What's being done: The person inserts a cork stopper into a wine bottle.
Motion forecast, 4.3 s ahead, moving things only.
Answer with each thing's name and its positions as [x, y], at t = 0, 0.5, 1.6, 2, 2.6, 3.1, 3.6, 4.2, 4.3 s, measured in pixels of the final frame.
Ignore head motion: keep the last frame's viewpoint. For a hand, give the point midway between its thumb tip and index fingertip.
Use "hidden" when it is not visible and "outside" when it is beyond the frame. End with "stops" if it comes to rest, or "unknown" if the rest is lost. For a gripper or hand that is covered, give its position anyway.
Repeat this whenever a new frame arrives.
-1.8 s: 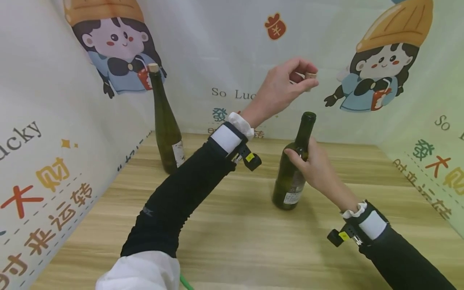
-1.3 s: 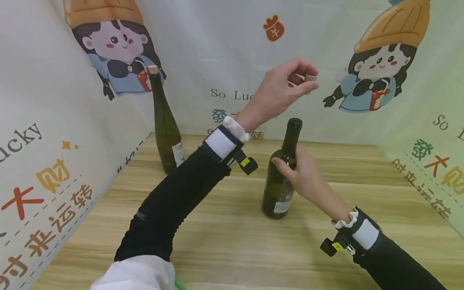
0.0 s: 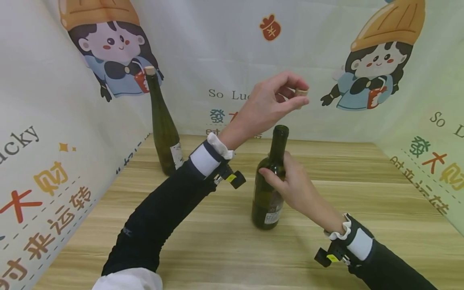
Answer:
tan cork stopper: [301, 95] [297, 100] [284, 116] [285, 118] [284, 121] stops
left hand: [296, 100] [292, 104] [278, 119] [279, 122] [279, 126] stops

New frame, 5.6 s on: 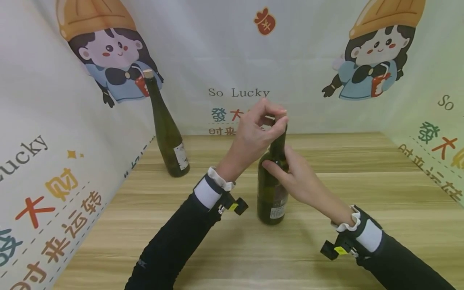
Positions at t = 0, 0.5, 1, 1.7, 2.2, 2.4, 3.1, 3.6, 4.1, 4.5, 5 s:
dark green broad-shouldered wine bottle: [273, 181] [274, 182] [274, 183] [274, 181] [271, 181] [266, 180] [242, 177] [219, 176] [196, 174] [182, 174] [167, 173]
tan cork stopper: [281, 116] [281, 116] [280, 118] [281, 117] [278, 117] [272, 117] [240, 115] [212, 115] [184, 114] [166, 114] [147, 113]
left hand: [275, 121] [275, 121] [274, 120] [275, 158] [269, 166] [265, 165] [238, 163] [214, 161] [192, 159] [174, 159] [162, 157]
right hand: [258, 156] [266, 152] [279, 144] [295, 152] [302, 160] [308, 162] [324, 168] [331, 170] [340, 171] [348, 171] [357, 172]

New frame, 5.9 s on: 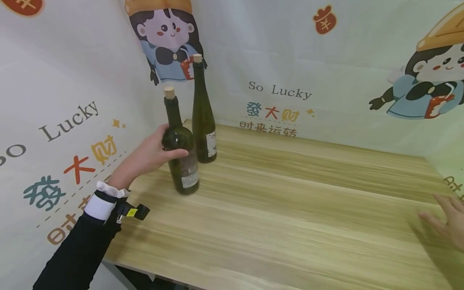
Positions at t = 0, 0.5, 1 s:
dark green broad-shouldered wine bottle: [180, 152] [174, 148] [170, 149]
tan cork stopper: [169, 93] [162, 89] [157, 89]
left hand: [178, 137] [172, 134] [168, 133]

